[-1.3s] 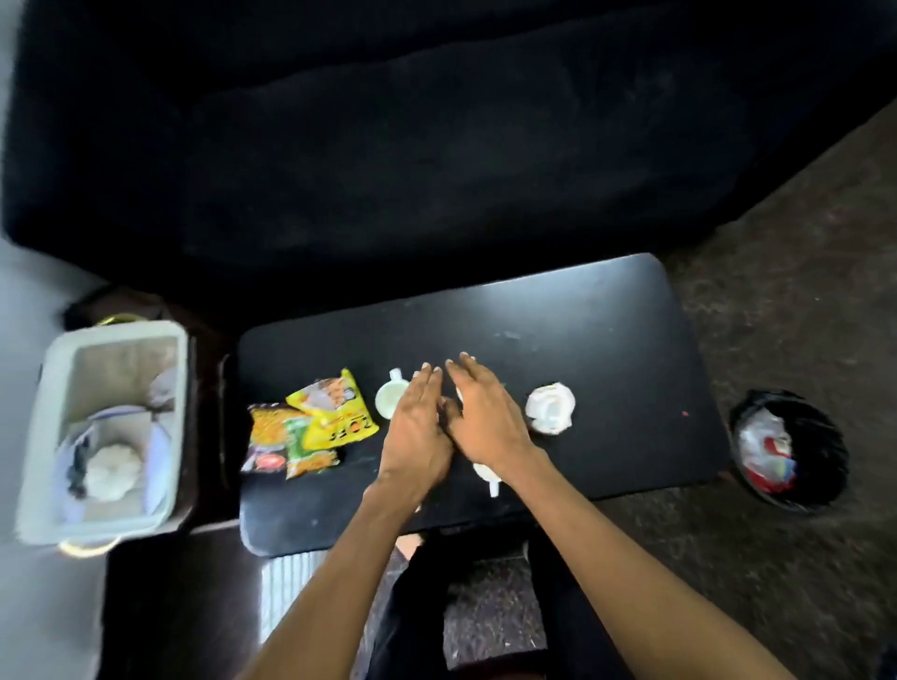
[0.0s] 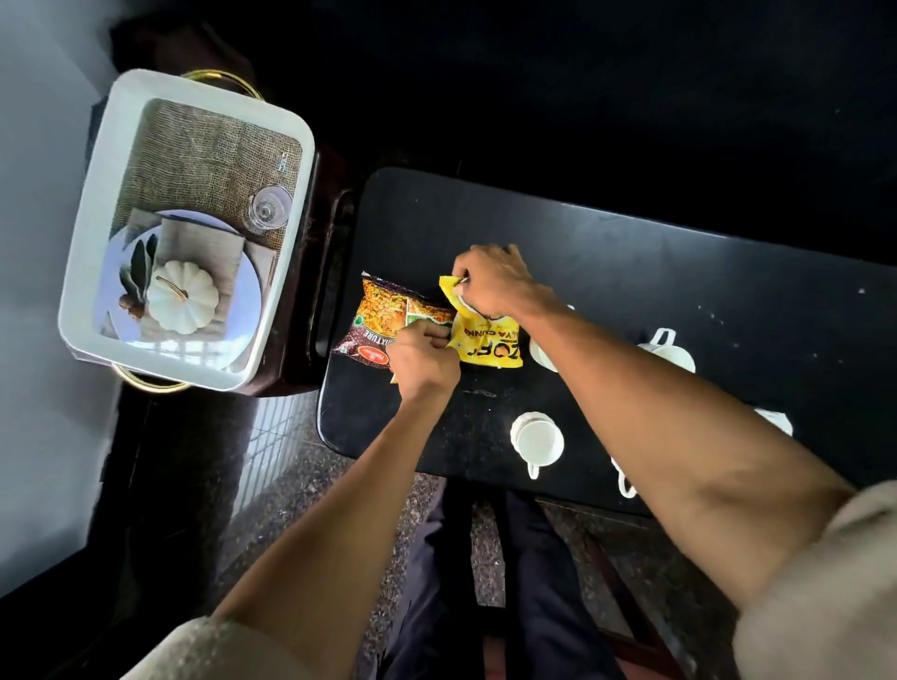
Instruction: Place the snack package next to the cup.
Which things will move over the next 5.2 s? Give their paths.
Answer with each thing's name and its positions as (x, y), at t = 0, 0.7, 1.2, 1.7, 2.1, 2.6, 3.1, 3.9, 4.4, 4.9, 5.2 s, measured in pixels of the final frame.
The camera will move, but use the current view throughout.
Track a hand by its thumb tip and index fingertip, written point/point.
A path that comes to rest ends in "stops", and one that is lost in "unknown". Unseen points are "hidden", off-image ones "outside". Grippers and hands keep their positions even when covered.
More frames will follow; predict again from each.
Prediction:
yellow Zoff soya chunks packet: (484, 327) (586, 252) (727, 276) (733, 281) (733, 288) stops
green snack packet: (425, 328) (425, 328) (425, 328) (425, 328) (425, 328) (425, 328) (429, 344) (465, 335) (617, 270) (624, 269) (626, 265)
left hand: (440, 354)/(448, 338) (518, 244)/(525, 240) (708, 249)/(698, 212) (686, 326)/(730, 294) (693, 336)/(726, 290) (668, 300)/(693, 250) (415, 372)/(415, 329) (449, 323)/(446, 326) (580, 288)/(603, 234) (610, 312)/(626, 266) (590, 305)/(613, 254)
right hand: (463, 287)/(454, 280) (623, 257)/(633, 261) (758, 322)/(768, 328) (709, 318)/(738, 270) (706, 322)/(754, 282) (683, 298)/(715, 249) (460, 360)/(460, 302) (487, 361)/(477, 280) (614, 238)/(631, 262) (637, 289)/(665, 246) (614, 287)/(654, 237)

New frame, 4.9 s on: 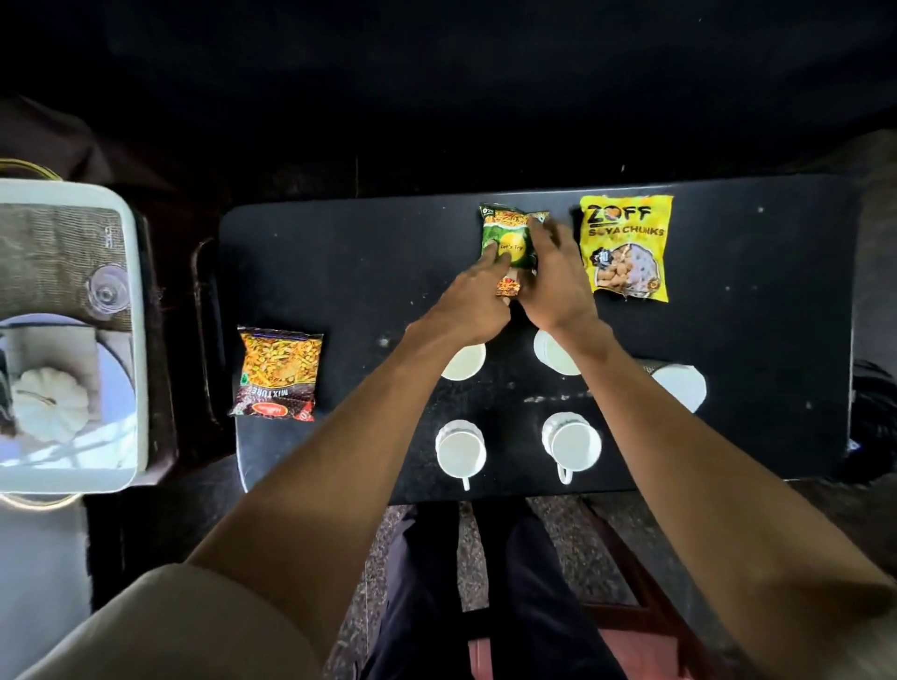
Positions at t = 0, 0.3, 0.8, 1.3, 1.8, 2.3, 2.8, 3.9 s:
brown and orange mixture packet: (278, 373) (278, 373) (274, 367) (318, 356) (359, 303) (369, 267) (375, 267) (383, 246)
left hand: (496, 305)/(503, 251) (471, 304)/(484, 244) (271, 392)/(248, 358) (282, 395)/(266, 350) (334, 366)/(338, 317) (350, 313)/(339, 259) (375, 331)/(369, 270) (410, 307)/(404, 242)
right hand: (522, 272)/(538, 219) (492, 278)/(519, 215) (320, 372)/(308, 327) (334, 357)/(354, 357) (367, 355)/(358, 329) (363, 312)/(366, 263) (435, 287)/(429, 231) (606, 282)/(614, 221)

